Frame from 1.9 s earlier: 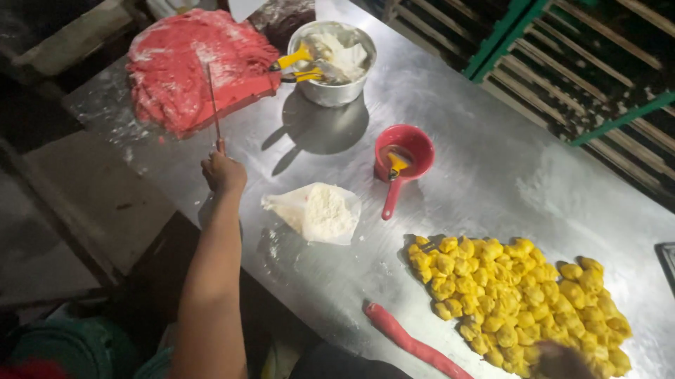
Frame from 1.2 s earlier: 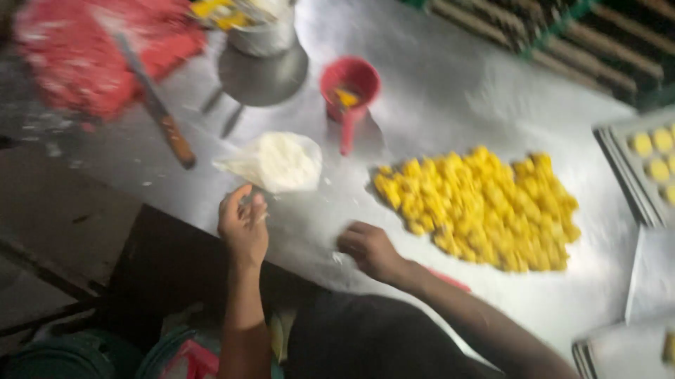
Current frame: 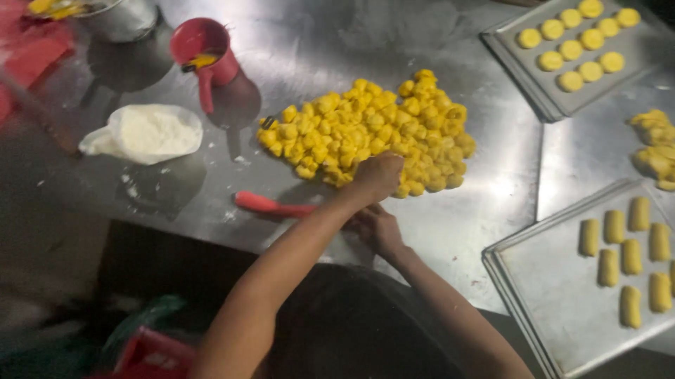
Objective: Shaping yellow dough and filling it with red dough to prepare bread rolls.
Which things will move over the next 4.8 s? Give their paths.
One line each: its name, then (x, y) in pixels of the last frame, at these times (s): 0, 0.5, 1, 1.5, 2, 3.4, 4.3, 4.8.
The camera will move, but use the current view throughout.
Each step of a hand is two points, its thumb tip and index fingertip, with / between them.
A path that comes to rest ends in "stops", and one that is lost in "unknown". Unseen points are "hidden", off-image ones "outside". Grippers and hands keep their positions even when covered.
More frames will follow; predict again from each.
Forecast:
red dough rope: (295, 211) (296, 197) (288, 190) stops
yellow dough piece: (397, 162) (275, 198) (281, 180) (359, 188) (432, 219) (422, 223) (420, 231) (409, 240)
small red dough bit: hidden hidden (390, 191) (365, 198) (435, 225) (421, 225) hidden hidden
left hand: (395, 174)/(395, 170) (265, 196)/(270, 191) (286, 185)/(286, 175) (359, 205)/(367, 189) (432, 221)/(427, 215) (423, 224)/(423, 215) (411, 232)/(419, 221) (349, 225)/(343, 215)
right hand: (358, 226)/(353, 212) (352, 215)/(348, 206) (386, 194)/(387, 187) (368, 198)/(373, 188) (442, 228)/(443, 215) (430, 228)/(431, 217) (428, 234)/(428, 224) (385, 256)/(405, 233)

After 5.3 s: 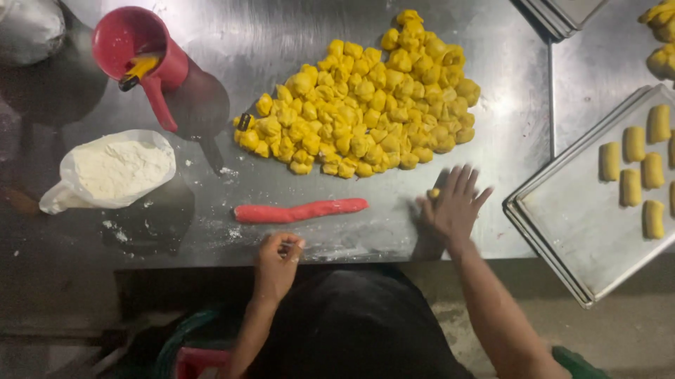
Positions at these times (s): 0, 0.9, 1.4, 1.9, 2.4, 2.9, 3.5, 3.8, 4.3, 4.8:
yellow dough piece: (445, 195) (591, 203) (583, 187) (595, 193) stops
yellow dough piece: hidden hidden hidden (561, 186) (390, 217) (275, 239) (285, 210) (379, 198) (450, 193) (441, 188)
left hand: (301, 241)/(295, 241) (377, 207)/(373, 206) (442, 182)/(436, 181) (546, 197)/(561, 188) (396, 222)/(380, 209) (272, 240)/(268, 231) (283, 209)/(284, 198) (381, 205)/(382, 190) (459, 202)/(450, 188) (439, 204)/(441, 200)
right hand: (421, 193)/(463, 166) (591, 209)/(599, 204) (581, 194)/(596, 188) (563, 221)/(572, 210) (456, 196)/(456, 183) (353, 211)/(350, 202) (393, 204)/(393, 192) (404, 213)/(402, 194) (467, 204)/(467, 196) (448, 202)/(449, 196)

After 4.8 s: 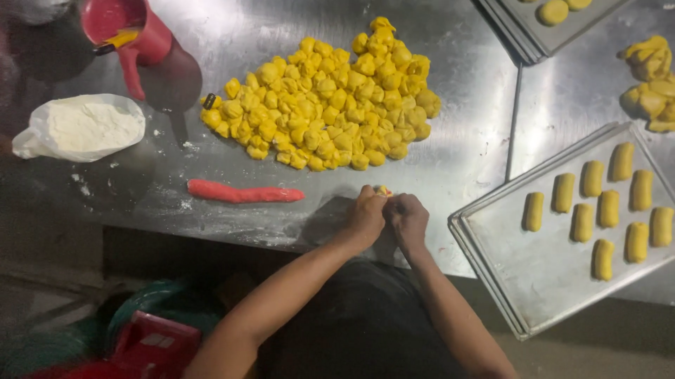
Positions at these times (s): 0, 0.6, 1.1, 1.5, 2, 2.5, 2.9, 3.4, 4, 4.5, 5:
yellow dough piece: (383, 193) (373, 206) (373, 206) (375, 210) (387, 208) (354, 215) (355, 214) (356, 214) (556, 253) (543, 241) (565, 245)
yellow dough piece: hidden hidden hidden hidden hidden hidden hidden hidden hidden (380, 158) (490, 246)
small red dough bit: hidden hidden (377, 204) (370, 216) hidden hidden hidden hidden hidden hidden hidden
left hand: (380, 207)/(383, 204) (357, 211)/(360, 207) (378, 203)/(380, 197) (371, 207)/(375, 200) (375, 220)/(379, 209) (340, 218)/(349, 202) (236, 217)/(230, 207) (260, 200)/(255, 192) (331, 203)/(326, 194) (383, 166)/(382, 157) (475, 246)/(484, 231)
right hand: (388, 207)/(390, 201) (366, 173)/(385, 143) (387, 205)/(388, 196) (387, 210)/(387, 201) (391, 221)/(388, 211) (356, 233)/(364, 209) (352, 154)/(404, 143) (358, 224)/(373, 206) (548, 257)/(567, 258) (542, 245)/(558, 242) (513, 251)/(523, 244)

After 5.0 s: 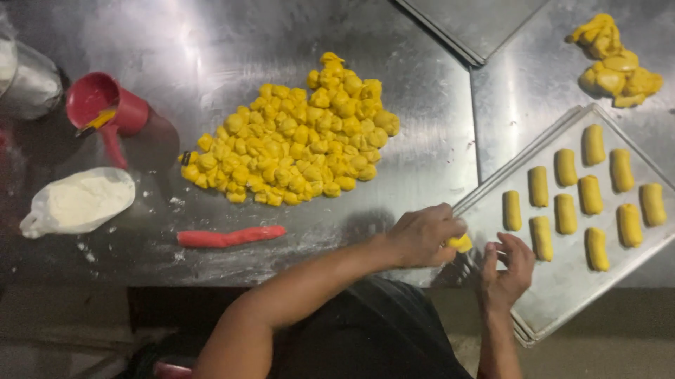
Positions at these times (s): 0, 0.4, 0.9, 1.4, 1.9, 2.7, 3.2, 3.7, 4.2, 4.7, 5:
red dough rope: (231, 238) (231, 238) (219, 229) (206, 230) stops
yellow dough piece: (460, 242) (277, 249) (215, 257) (208, 233) (311, 207) (357, 200) (357, 205) (356, 209) (356, 211) (349, 231) (345, 243)
small red dough bit: hidden hidden hidden hidden (318, 211) (361, 200) hidden hidden hidden hidden hidden
left hand: (445, 244)/(452, 228) (296, 251)/(285, 238) (210, 255)/(213, 250) (205, 231)/(208, 226) (311, 218)/(319, 202) (359, 219)/(358, 212) (342, 221)/(344, 217) (354, 209)/(352, 201) (353, 217)/(354, 205) (346, 220)/(351, 208) (291, 246)/(284, 235)
right hand: (490, 243)/(498, 235) (347, 219)/(343, 209) (265, 229)/(262, 221) (279, 219)/(277, 212) (317, 218)/(325, 204) (365, 214)/(364, 207) (340, 194)/(357, 160) (369, 210)/(367, 199) (363, 214)/(360, 203) (356, 226)/(351, 210) (335, 270)/(346, 240)

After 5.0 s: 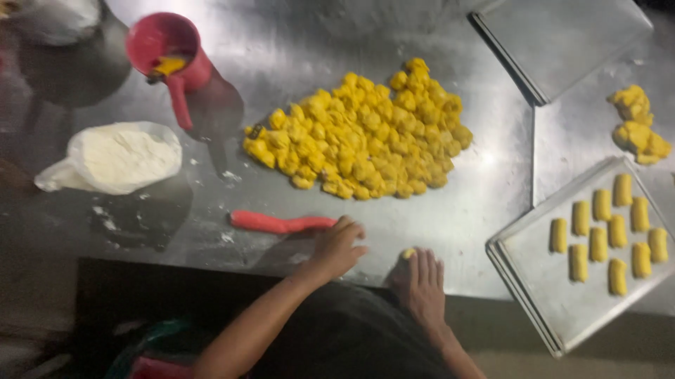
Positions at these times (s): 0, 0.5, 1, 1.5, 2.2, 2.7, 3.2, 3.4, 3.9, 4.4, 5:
red dough rope: (283, 225) (283, 225) (283, 225) (283, 225) (283, 225) (283, 225) (283, 225) (282, 220) (266, 211) stops
yellow dough piece: (413, 254) (417, 212) (484, 257) (597, 301) (597, 290) stops
yellow dough piece: hidden hidden hidden hidden hidden (460, 100) (295, 224) (259, 251) (226, 252) (385, 232) (412, 223)
small red dough bit: hidden hidden hidden hidden hidden hidden hidden hidden (348, 211) (392, 232) (414, 223)
left hand: (366, 250)/(360, 237) (277, 257)/(272, 253) (349, 235)/(346, 230) (392, 239)/(388, 234) (436, 152)/(433, 145) (469, 107)/(464, 96) (302, 224)/(291, 209) (262, 252)/(255, 240) (227, 248)/(226, 241) (383, 232)/(387, 217) (407, 223)/(397, 218)
right hand: (398, 278)/(416, 250) (403, 208)/(442, 186) (491, 259)/(487, 248) (594, 309)/(605, 306) (524, 293)/(511, 293) (515, 280)/(512, 277) (368, 233)/(366, 223) (330, 234)/(325, 218) (348, 217)/(350, 207) (399, 233)/(393, 213) (425, 231)/(424, 225)

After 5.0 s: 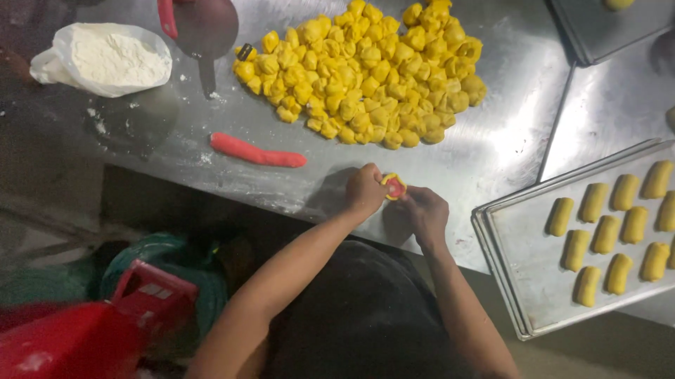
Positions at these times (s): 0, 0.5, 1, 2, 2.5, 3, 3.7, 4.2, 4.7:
yellow dough piece: (393, 186) (397, 187) (394, 184) (387, 191) (378, 194) (369, 180) (357, 163) (363, 210) (475, 239)
left hand: (390, 187)/(380, 180) (375, 195)/(386, 188) (388, 185)/(388, 177) (380, 191)/(385, 183) (368, 195)/(372, 189) (344, 197)/(351, 187) (219, 189)/(217, 182) (248, 168)/(248, 163) (293, 182)/(292, 175)
right hand: (402, 196)/(404, 191) (411, 164)/(418, 159) (400, 174)/(403, 158) (398, 195)/(396, 181) (377, 197)/(376, 189) (361, 204)/(358, 186) (356, 137)/(402, 122) (367, 219)/(374, 206) (479, 242)/(483, 228)

